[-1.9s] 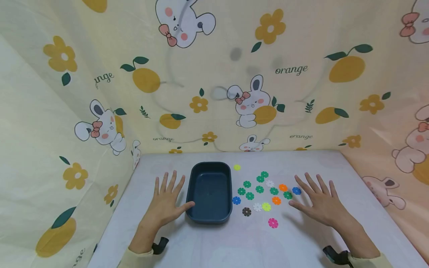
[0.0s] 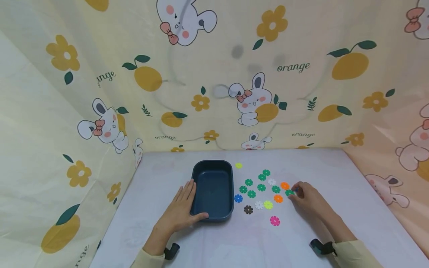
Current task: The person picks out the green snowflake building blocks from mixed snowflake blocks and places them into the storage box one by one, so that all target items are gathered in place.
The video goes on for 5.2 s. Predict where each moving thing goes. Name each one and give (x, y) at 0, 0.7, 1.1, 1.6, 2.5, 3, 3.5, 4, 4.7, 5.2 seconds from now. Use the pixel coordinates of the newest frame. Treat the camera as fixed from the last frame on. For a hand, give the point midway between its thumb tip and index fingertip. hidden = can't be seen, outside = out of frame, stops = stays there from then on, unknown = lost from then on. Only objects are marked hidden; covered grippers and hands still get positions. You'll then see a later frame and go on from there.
green snowflake block: (290, 193) (286, 193) (270, 184) (243, 182) (209, 194) (203, 199) (201, 200) stops
right hand: (294, 195) (292, 192) (276, 184) (250, 181) (214, 191) (208, 195) (206, 196) (213, 187) (258, 180) (279, 187)

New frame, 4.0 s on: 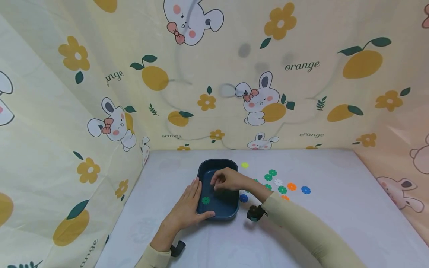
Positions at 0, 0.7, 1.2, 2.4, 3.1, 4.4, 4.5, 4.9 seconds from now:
green snowflake block: (282, 190) (282, 190) (282, 190) (268, 188) (241, 180) (209, 188) (209, 188) (208, 191)
right hand: (218, 186) (264, 181) (285, 188) (274, 186) (247, 179) (215, 185) stops

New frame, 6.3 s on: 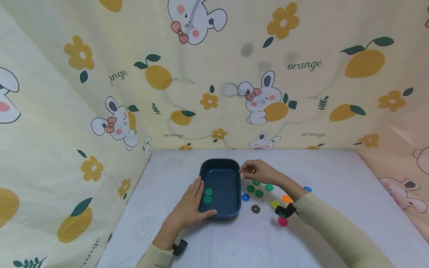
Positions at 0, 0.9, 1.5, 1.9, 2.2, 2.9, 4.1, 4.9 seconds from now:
green snowflake block: (259, 194) (259, 194) (256, 192) (248, 184) (237, 179) (215, 178) (210, 184) (210, 185)
right hand: (245, 175) (262, 193) (262, 190) (254, 182) (243, 178) (221, 176) (217, 181) (227, 171)

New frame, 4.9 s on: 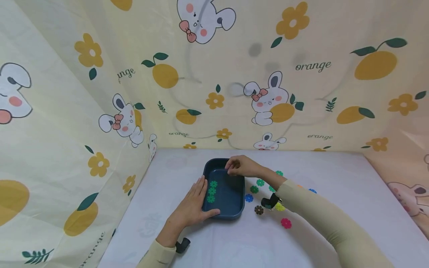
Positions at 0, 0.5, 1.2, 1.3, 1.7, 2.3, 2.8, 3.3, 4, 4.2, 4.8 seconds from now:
green snowflake block: (272, 188) (272, 188) (272, 188) (272, 188) (270, 188) (255, 175) (234, 172) (220, 173) (215, 177) stops
right hand: (231, 171) (260, 175) (278, 188) (277, 189) (275, 186) (260, 174) (241, 170) (227, 171) (222, 174) stops

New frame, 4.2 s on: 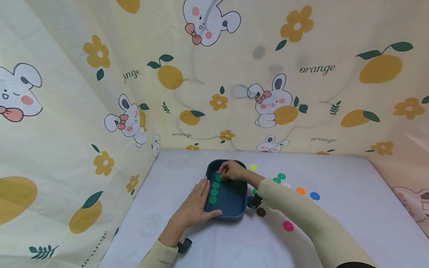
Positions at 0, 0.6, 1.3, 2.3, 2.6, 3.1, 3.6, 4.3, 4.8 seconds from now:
green snowflake block: (257, 191) (257, 191) (257, 191) (257, 191) (257, 191) (258, 191) (258, 186) (236, 182) (224, 191)
right hand: (225, 176) (224, 176) (226, 171) (263, 184) (262, 190) (262, 191) (265, 184) (242, 180) (229, 188)

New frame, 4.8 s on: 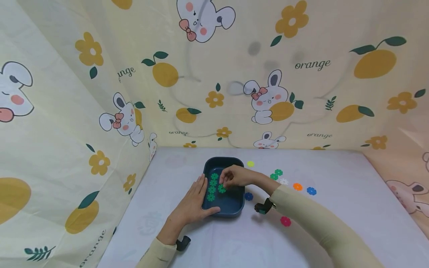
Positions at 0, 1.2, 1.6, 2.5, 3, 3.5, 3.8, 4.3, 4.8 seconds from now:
green snowflake block: (222, 188) (219, 197) stops
right hand: (226, 185) (223, 192) (224, 187) (260, 175) (265, 180) (264, 181) stops

